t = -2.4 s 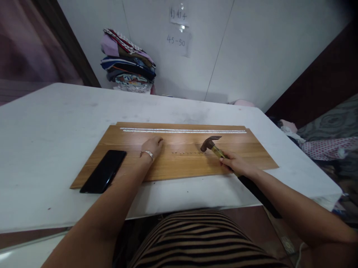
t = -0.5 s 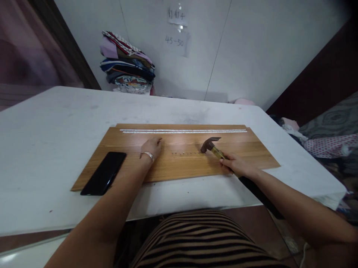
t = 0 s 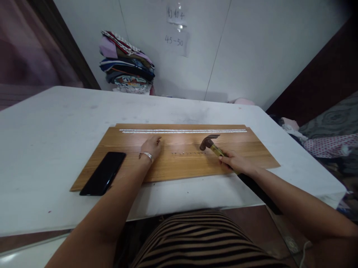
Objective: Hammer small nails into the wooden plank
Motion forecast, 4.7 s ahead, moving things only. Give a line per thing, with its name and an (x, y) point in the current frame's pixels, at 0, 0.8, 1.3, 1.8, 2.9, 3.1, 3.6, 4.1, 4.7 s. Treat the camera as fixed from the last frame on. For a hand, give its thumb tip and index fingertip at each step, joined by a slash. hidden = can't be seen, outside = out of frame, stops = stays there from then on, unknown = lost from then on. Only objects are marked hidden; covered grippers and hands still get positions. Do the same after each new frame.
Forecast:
left hand: (159, 142)/(162, 138) (159, 141)/(162, 141) (161, 141)/(163, 143) (158, 141)/(161, 142) (164, 144)/(163, 149) (166, 147)/(167, 150) (170, 145)/(170, 144) stops

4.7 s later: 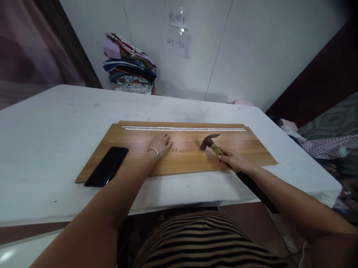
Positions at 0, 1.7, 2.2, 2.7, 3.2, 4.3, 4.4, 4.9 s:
claw hammer with yellow and black handle: (232, 166) (170, 172) (178, 173) (178, 172) (178, 170) stops
left hand: (171, 142)/(170, 139) (199, 139)/(198, 147) (204, 140)/(203, 150) stops
right hand: (216, 158)/(216, 156) (239, 140)/(238, 141) stops

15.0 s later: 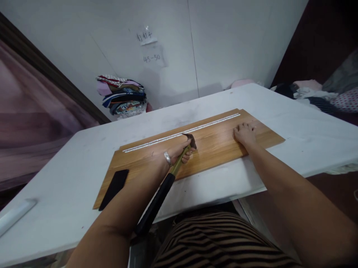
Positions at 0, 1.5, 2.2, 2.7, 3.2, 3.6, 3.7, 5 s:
right hand: (236, 128)/(238, 129) (215, 130)/(213, 128) (217, 133)/(217, 131) (218, 128)/(217, 131) stops

